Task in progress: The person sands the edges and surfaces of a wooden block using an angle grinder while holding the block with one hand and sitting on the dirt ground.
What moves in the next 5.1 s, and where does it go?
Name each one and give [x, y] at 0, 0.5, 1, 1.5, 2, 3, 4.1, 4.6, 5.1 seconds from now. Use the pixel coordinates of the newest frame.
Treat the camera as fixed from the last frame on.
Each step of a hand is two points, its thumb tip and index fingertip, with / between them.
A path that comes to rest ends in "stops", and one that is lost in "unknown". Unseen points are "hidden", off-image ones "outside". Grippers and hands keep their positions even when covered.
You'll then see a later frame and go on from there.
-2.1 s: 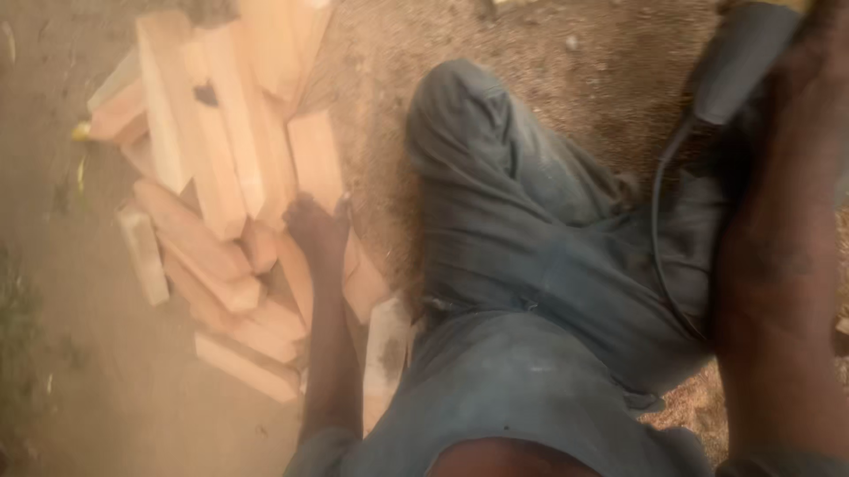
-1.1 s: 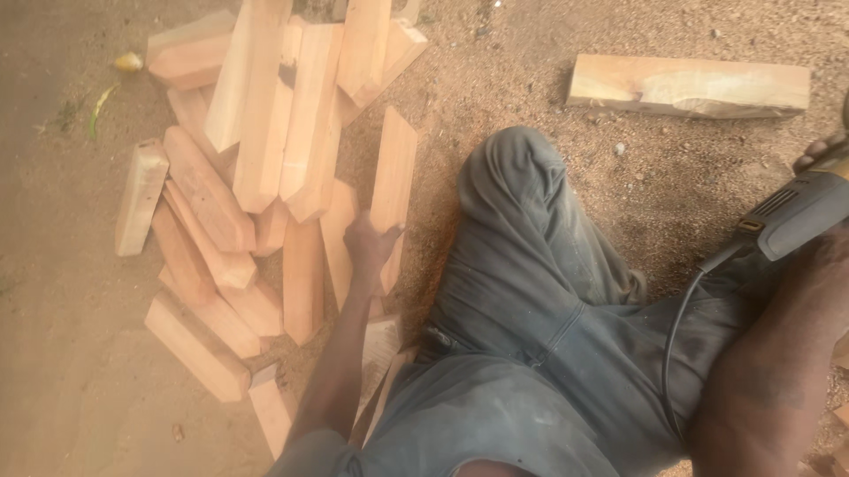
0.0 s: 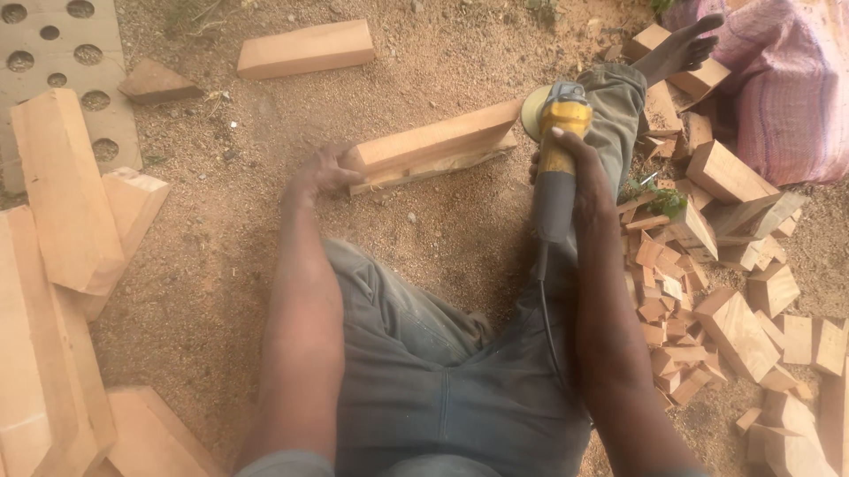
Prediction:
wooden block with a pointed end: [431, 143] [428, 144] [427, 147] [433, 147] [430, 140] [425, 149] [423, 156] [421, 152] [391, 175]
yellow and grey angle grinder: [558, 156] [524, 155] [481, 167] [409, 199] [445, 184] [453, 190] [515, 171] [534, 197] [524, 191]
left hand: [367, 186]/[356, 143] [359, 190]/[360, 149] [359, 191]/[366, 155] [374, 198]/[373, 158] [364, 190]/[368, 159] [357, 198]/[362, 167] [352, 200]/[350, 161] [373, 185]/[355, 162] [343, 155]/[319, 175]
right hand: [559, 135]/[549, 137] [515, 131]/[507, 140] [469, 142]/[465, 151] [391, 183]/[393, 187] [432, 164]/[432, 171] [440, 175]/[444, 171] [511, 144]/[502, 148] [528, 182]/[525, 175] [521, 171]/[507, 173]

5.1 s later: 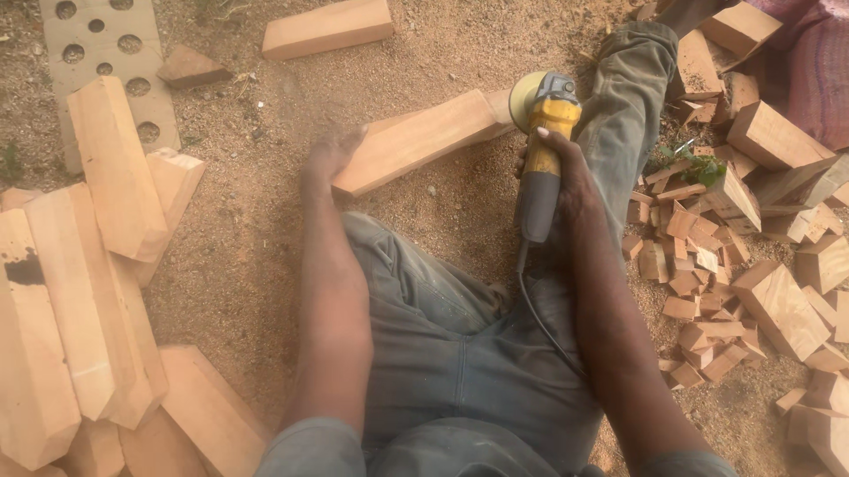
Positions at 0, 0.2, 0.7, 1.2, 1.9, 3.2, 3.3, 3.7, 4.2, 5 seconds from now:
wooden block with a pointed end: [414, 142] [416, 143] [415, 144] [419, 138] [414, 139] [414, 142] [415, 143] [416, 146] [414, 136] [447, 149]
yellow and grey angle grinder: [545, 154] [511, 157] [442, 162] [471, 151] [477, 156] [470, 166] [454, 168] [480, 150] [503, 161] [575, 152]
left hand: [366, 122]/[345, 143] [352, 120]/[347, 154] [342, 123]/[342, 143] [347, 124]/[338, 135] [349, 127]/[336, 140] [352, 128]/[336, 139] [355, 127]/[335, 133] [349, 133]/[343, 144] [336, 129]/[336, 145] [442, 176]/[434, 109]
right hand: [542, 132]/[529, 136] [502, 137]/[501, 137] [426, 145]/[430, 151] [454, 135]/[458, 135] [460, 141]/[466, 143] [455, 151]/[460, 149] [438, 158]/[444, 154] [469, 129]/[469, 134] [494, 141]/[491, 141] [576, 131]/[558, 130]

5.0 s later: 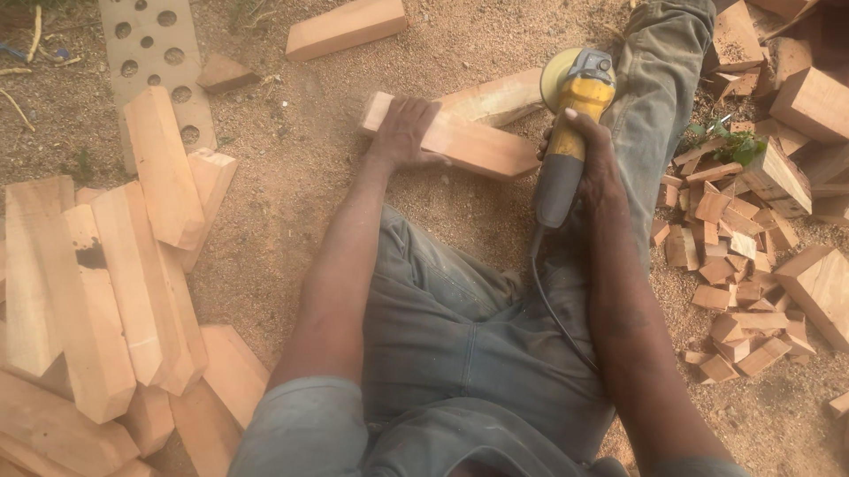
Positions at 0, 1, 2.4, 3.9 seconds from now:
wooden block with a pointed end: [451, 138] [435, 126] stops
yellow and grey angle grinder: [572, 134] [443, 153] [460, 168] [451, 158]
left hand: [447, 164]/[438, 99] [388, 170]/[364, 113] stops
right hand: [569, 111]/[556, 112] [426, 135]/[437, 139] [440, 158]/[453, 156] [433, 142]/[441, 146]

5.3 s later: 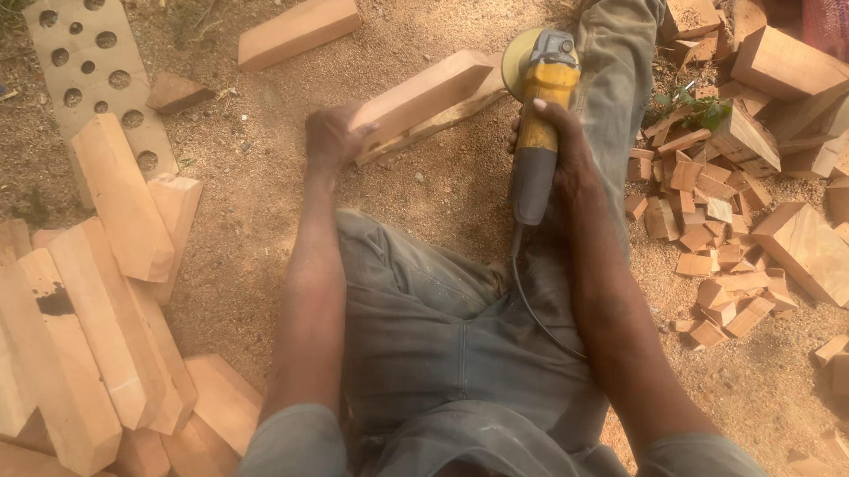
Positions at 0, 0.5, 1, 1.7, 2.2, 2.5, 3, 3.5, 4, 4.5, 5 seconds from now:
wooden block with a pointed end: [418, 102] [421, 106] [435, 114] [423, 119] [417, 118] [419, 114] [414, 117] [415, 116] [419, 113] [413, 117] [411, 118]
yellow and grey angle grinder: [541, 123] [533, 125] [519, 134] [457, 148] [465, 152] [508, 130] [466, 158] [475, 155] [467, 148] [475, 129] [507, 146]
left hand: [376, 126]/[370, 112] [381, 121]/[371, 115] [394, 173]/[371, 107] [376, 173]/[348, 121] [379, 165]/[347, 119] [375, 168]/[348, 117] [378, 169]/[347, 116] [372, 169]/[346, 113] [375, 169]/[350, 116] [378, 166]/[347, 118] [395, 172]/[334, 115]
right hand: [537, 106]/[527, 104] [525, 112]/[519, 112] [503, 114]/[506, 113] [437, 132]/[443, 131] [446, 136]/[455, 137] [491, 112]/[499, 111] [447, 145]/[457, 142] [457, 140]/[468, 137] [444, 138]/[458, 135] [461, 107]/[469, 111] [496, 129]/[502, 122]

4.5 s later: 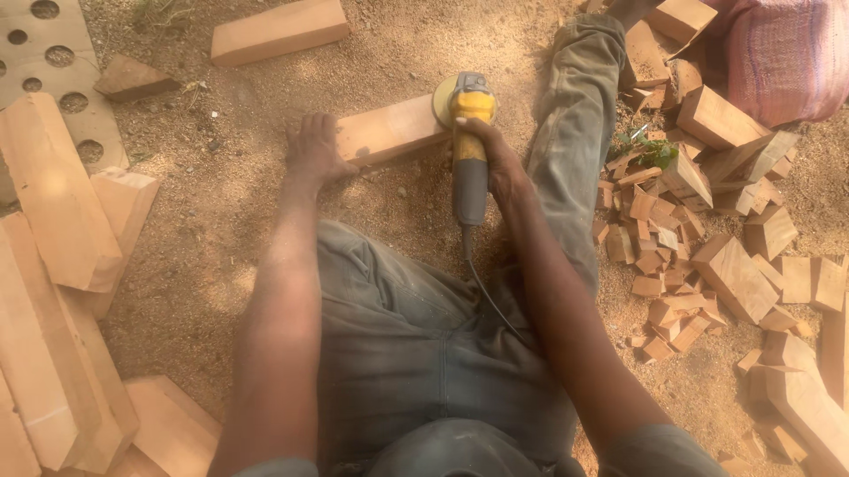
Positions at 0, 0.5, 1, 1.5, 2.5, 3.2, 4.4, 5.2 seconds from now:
wooden block with a pointed end: [405, 129] [403, 129] [420, 132] [451, 122] [422, 115] [419, 112] [413, 112] [412, 116]
yellow and grey angle grinder: [470, 144] [500, 162] [548, 149] [550, 144] [504, 119] [492, 140] [443, 148] [515, 153]
left hand: [366, 173]/[337, 123] [384, 180]/[324, 118] [440, 177]/[412, 152] [409, 164]/[381, 112] [375, 165]/[354, 113] [371, 167]/[351, 114] [367, 164]/[349, 117] [371, 177]/[341, 123]
right hand: [461, 122]/[462, 128] [495, 145]/[495, 140] [553, 130]/[535, 128] [548, 124]/[536, 124] [497, 99]/[493, 99] [479, 122]/[478, 124] [431, 132]/[435, 131] [509, 134]/[504, 131]

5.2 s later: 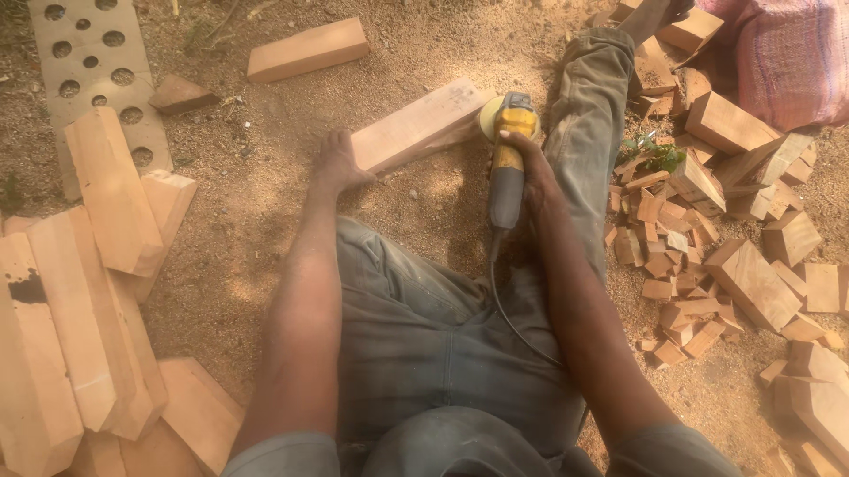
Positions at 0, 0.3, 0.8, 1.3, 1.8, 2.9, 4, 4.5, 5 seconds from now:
wooden block with a pointed end: [414, 127] [411, 134] [424, 123] [407, 125] [410, 123] [411, 121] [395, 129] [398, 132] [401, 134]
yellow and grey angle grinder: [509, 156] [533, 151] [547, 141] [502, 129] [412, 147] [446, 135] [444, 137] [459, 132] [407, 164]
left hand: [377, 185]/[349, 137] [389, 181]/[351, 168] [366, 158]/[354, 138] [357, 172]/[344, 152] [360, 171]/[354, 146] [359, 174]/[358, 142] [345, 178]/[340, 152] [347, 178]/[343, 147] [347, 180]/[340, 155]
right hand: [501, 138]/[500, 136] [529, 133]/[522, 133] [547, 118]/[534, 122] [494, 104]/[492, 106] [392, 131]/[401, 137] [428, 110]/[433, 113] [431, 116]/[431, 127] [449, 105]/[451, 108] [389, 139]/[394, 147]

